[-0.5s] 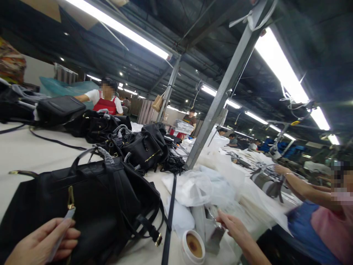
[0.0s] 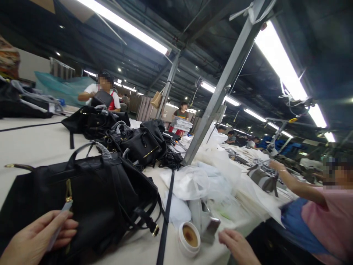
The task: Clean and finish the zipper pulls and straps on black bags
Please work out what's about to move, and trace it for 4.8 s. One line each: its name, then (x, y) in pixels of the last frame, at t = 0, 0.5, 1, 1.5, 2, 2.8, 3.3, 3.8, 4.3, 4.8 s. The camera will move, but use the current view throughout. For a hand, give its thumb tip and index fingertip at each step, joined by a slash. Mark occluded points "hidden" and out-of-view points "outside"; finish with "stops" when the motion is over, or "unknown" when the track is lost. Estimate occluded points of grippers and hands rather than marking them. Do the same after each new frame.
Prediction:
black bag with gold zipper: hidden (68, 203) (69, 191) (68, 192) (70, 193) (67, 196) (67, 198) stops
right hand: (217, 231)/(226, 244) (91, 221)/(100, 231) (67, 208)/(72, 215) (68, 209)/(75, 216) (66, 212)/(65, 223) (67, 207)/(81, 213) (52, 215)/(66, 218) (58, 212)/(72, 219) (51, 221)/(57, 223) (53, 212)/(62, 226)

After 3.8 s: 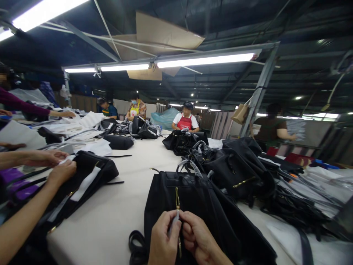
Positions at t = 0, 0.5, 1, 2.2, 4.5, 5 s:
black bag with gold zipper: (181, 201) (181, 202) (181, 202) (182, 202) (133, 159) (129, 161)
left hand: (180, 219)/(183, 216) (179, 223)/(180, 213) (181, 223)/(180, 212) (182, 222)/(180, 230) (159, 168)/(159, 167) (182, 215)/(186, 213)
right hand: (179, 211)/(185, 223) (177, 216)/(176, 219) (177, 210)/(179, 223) (174, 209)/(181, 221) unknown

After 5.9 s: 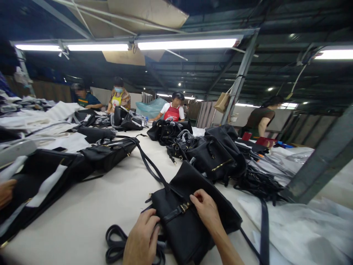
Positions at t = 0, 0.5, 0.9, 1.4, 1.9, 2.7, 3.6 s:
black flap bag with gold clasp: (193, 212) (196, 202) (195, 204) (196, 211) (194, 208) (195, 198) (191, 211)
left hand: (156, 227)/(161, 222) (183, 210)/(192, 204) (167, 194)/(169, 197) (131, 187)/(133, 189) (110, 193)/(114, 191) (130, 189)/(134, 189) (176, 216)/(172, 194)
right hand: (191, 195)/(194, 200) (197, 190)/(198, 197) (197, 189)/(195, 195) (188, 235)/(180, 213) (165, 228)/(150, 212) (224, 168)/(225, 159) (194, 180)/(190, 169)

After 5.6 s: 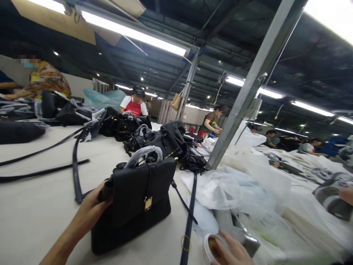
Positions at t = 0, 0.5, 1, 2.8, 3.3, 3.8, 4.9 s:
black flap bag with gold clasp: (135, 202) (134, 200) (135, 202) (137, 190) (138, 194) (157, 195) (144, 189)
left hand: (117, 196)/(118, 188) (116, 193)/(117, 187) (117, 193)/(117, 189) (133, 181)/(137, 178) (148, 203)/(146, 219) (145, 172)/(148, 163) (143, 163)/(146, 168)

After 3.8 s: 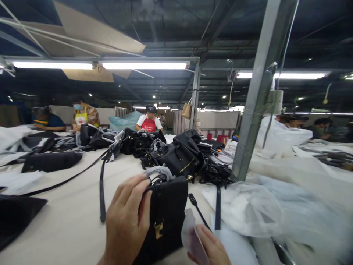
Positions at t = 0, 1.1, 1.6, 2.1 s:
black flap bag with gold clasp: (161, 217) (161, 208) (158, 206) (146, 210)
left hand: (149, 192)/(152, 182) (151, 181)/(155, 187) (153, 180)/(155, 187) (149, 173)/(150, 187)

